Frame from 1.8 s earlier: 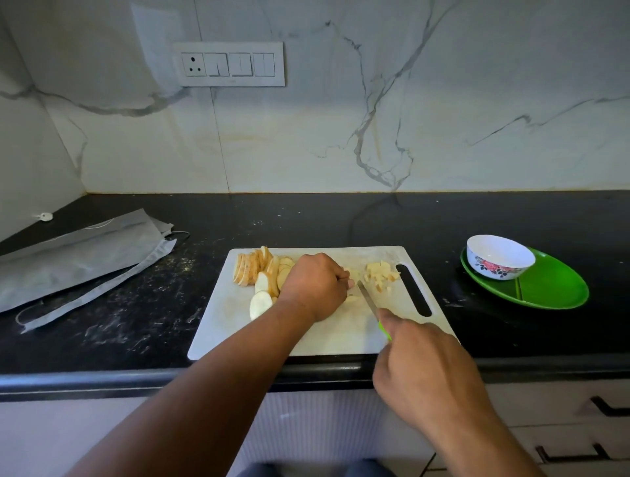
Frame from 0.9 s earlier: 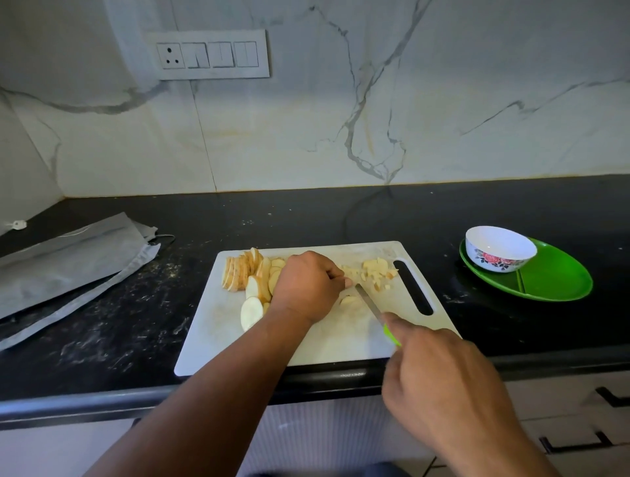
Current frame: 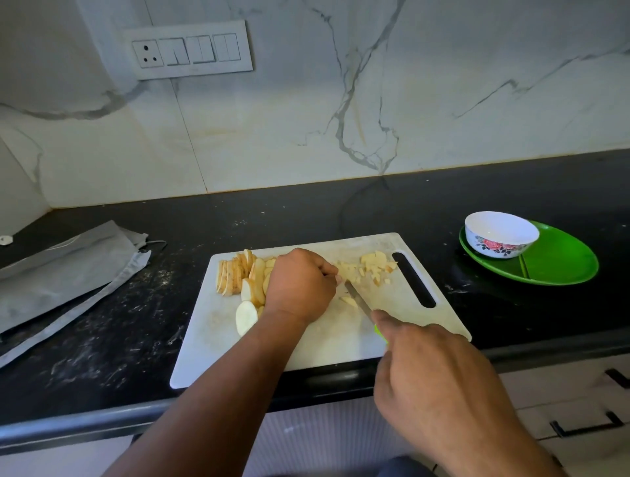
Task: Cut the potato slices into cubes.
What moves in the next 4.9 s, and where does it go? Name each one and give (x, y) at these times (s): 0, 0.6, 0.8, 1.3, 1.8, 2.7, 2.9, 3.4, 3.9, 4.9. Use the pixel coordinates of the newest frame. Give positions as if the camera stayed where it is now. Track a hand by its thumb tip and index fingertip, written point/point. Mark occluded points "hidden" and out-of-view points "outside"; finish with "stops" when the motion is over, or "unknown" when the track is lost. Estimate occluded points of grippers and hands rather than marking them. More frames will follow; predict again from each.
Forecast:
green-handled knife: (370, 317) (349, 281) (357, 301) (366, 292) (336, 304) (369, 312) (376, 323) (386, 311) (385, 311) (326, 249)
stack of potato slices: (255, 272) (255, 272) (255, 272) (255, 272) hidden hidden (253, 267) (249, 245) (254, 255) (266, 241)
left hand: (333, 269)/(336, 268) (328, 271)/(319, 249) (330, 271)/(322, 249) (321, 266)/(333, 243) (304, 229)/(305, 213) (265, 259)/(245, 269) (246, 260)/(234, 275) (242, 229)/(232, 237) (247, 253)/(250, 227) (261, 238)/(240, 205)
right hand: (376, 340)/(367, 280) (352, 301)/(344, 263) (363, 325)/(358, 270) (367, 298)/(365, 252) (342, 322)/(335, 281) (382, 324)/(367, 275) (388, 333)/(372, 282) (396, 323)/(381, 276) (396, 324)/(380, 279) (331, 275)/(327, 263)

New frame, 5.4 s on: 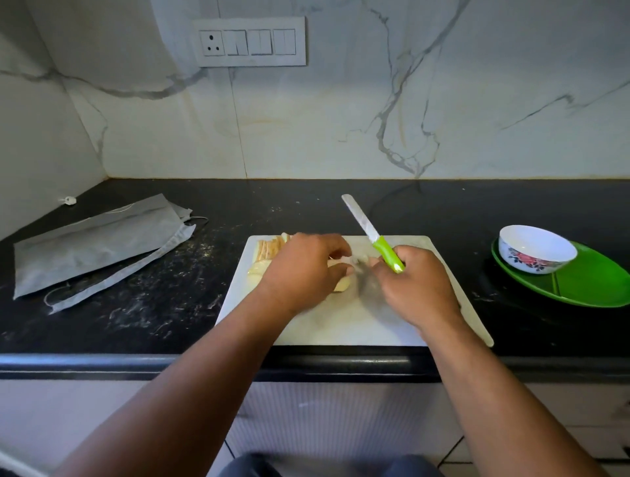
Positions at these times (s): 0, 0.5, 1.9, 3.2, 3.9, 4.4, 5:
green-handled knife: (377, 240) (388, 283) (406, 307) (395, 301) (372, 285) (378, 295) (374, 294)
stack of potato slices: (341, 276) (335, 280) (362, 280) stops
left hand: (352, 263)/(349, 251) (342, 288)/(343, 261) (361, 278)/(362, 274) (362, 277)/(355, 280) (356, 275)/(353, 279) stops
right hand: (375, 257)/(388, 276) (393, 298)/(385, 255) (406, 319)/(396, 265) (397, 322)/(392, 260) (380, 310)/(377, 259) (382, 319)/(379, 261) (374, 319)/(376, 260)

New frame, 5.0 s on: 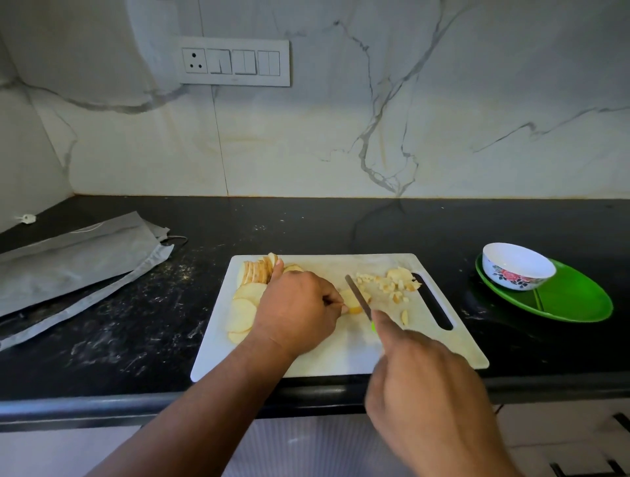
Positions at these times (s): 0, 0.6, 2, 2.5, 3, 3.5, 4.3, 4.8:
green-handled knife: (371, 317) (383, 336) (441, 301) (425, 306) (422, 310) (405, 301) (387, 336) (362, 294)
stack of potato slices: (352, 299) (350, 300) (366, 297) (366, 290) (362, 292) (362, 291) (359, 292) (353, 293)
left hand: (344, 294)/(342, 299) (333, 293)/(342, 298) (356, 314)/(382, 302) (368, 293)/(363, 277) (350, 302)/(366, 283) (362, 295)/(358, 271) (357, 289)/(344, 297) (332, 288)/(345, 285)
right hand: (372, 344)/(372, 281) (379, 369)/(378, 298) (451, 333)/(439, 285) (441, 332)/(423, 290) (442, 336)/(417, 297) (409, 312)/(404, 266) (383, 360)/(385, 296) (364, 314)/(360, 280)

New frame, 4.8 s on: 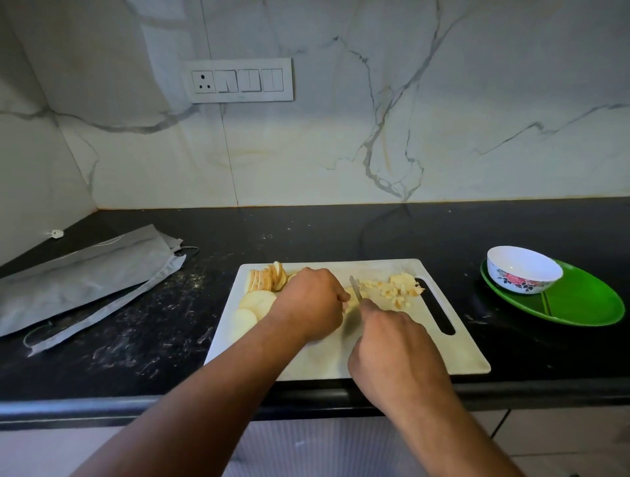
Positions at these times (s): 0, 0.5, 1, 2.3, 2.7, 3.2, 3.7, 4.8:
green-handled knife: (360, 300) (380, 351) (353, 303) (349, 306) (368, 346) (339, 321) (360, 336) (404, 298)
stack of potato slices: (350, 300) (355, 302) (357, 299) (358, 301) (355, 302) (357, 302) (380, 297) (380, 297)
left hand: (334, 294)/(347, 292) (337, 297)/(347, 295) (342, 293)/(347, 297) (334, 290)/(324, 259) (337, 293)/(337, 261) (320, 285)/(335, 253) (320, 285)/(341, 272) (347, 288)/(361, 286)
right hand: (362, 320)/(359, 287) (374, 379)/(376, 313) (356, 327)/(352, 288) (340, 333)/(343, 299) (365, 373)/(371, 309) (342, 356)/(343, 305) (363, 365)/(368, 303) (413, 312)/(406, 275)

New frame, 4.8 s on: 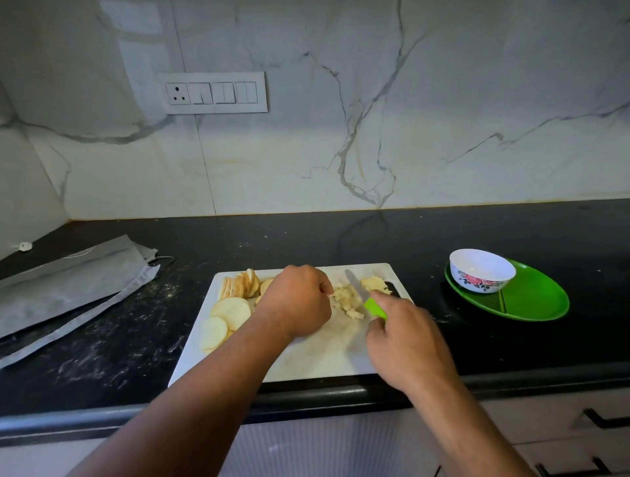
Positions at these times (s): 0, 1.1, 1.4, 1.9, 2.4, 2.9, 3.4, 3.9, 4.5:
green-handled knife: (367, 300) (393, 295) (392, 294) (392, 287) (331, 307) (317, 304) (332, 297) (351, 314) (342, 313)
stack of large potato slices: (231, 313) (231, 313) (231, 313) (231, 313) (231, 313) (236, 312) (297, 289) (319, 304) (314, 305)
left hand: (317, 292)/(330, 290) (378, 279)/(370, 271) (377, 258)/(370, 270) (316, 207)/(341, 224) (231, 254)/(231, 262) (234, 309)/(221, 305) (290, 278)/(288, 278) (320, 306)/(314, 289) (322, 308)/(316, 288)
right hand: (375, 313)/(369, 278) (398, 307)/(394, 270) (398, 307)/(394, 270) (395, 308)/(395, 269) (343, 317)/(330, 287) (327, 318)/(320, 287) (340, 316)/(333, 282) (359, 323)/(351, 292) (352, 318)/(342, 289)

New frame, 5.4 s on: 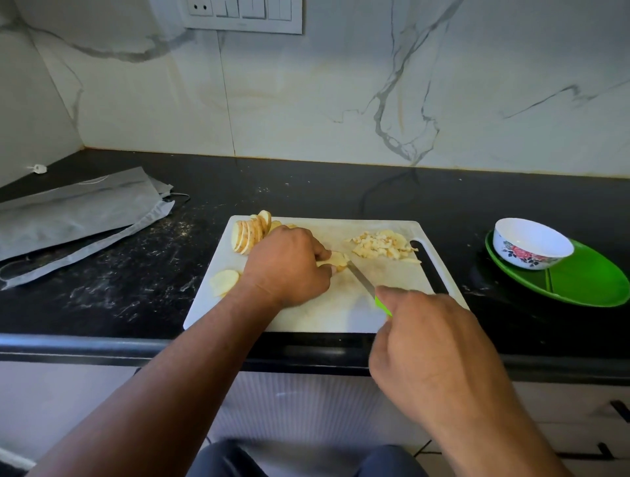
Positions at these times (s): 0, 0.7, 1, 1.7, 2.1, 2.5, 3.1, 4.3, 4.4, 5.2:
green-handled knife: (375, 297) (377, 309) (350, 268) (342, 268) (358, 296) (343, 298) (335, 282) (328, 283) (332, 305) (325, 278)
left hand: (335, 259)/(330, 244) (335, 261)/(326, 253) (331, 263)/(320, 265) (322, 261)/(320, 265) (325, 259)/(320, 261) (318, 258)/(319, 262) (322, 256)/(317, 260) (318, 259)/(316, 259) (318, 257)/(317, 258) (308, 256)/(314, 260)
right hand: (375, 306)/(367, 270) (374, 316)/(366, 277) (355, 277)/(348, 249) (347, 280)/(342, 249) (353, 314)/(352, 258) (339, 315)/(339, 265) (338, 300)/(335, 277) (327, 301)/(327, 270) (330, 321)/(332, 275) (324, 292)/(323, 259)

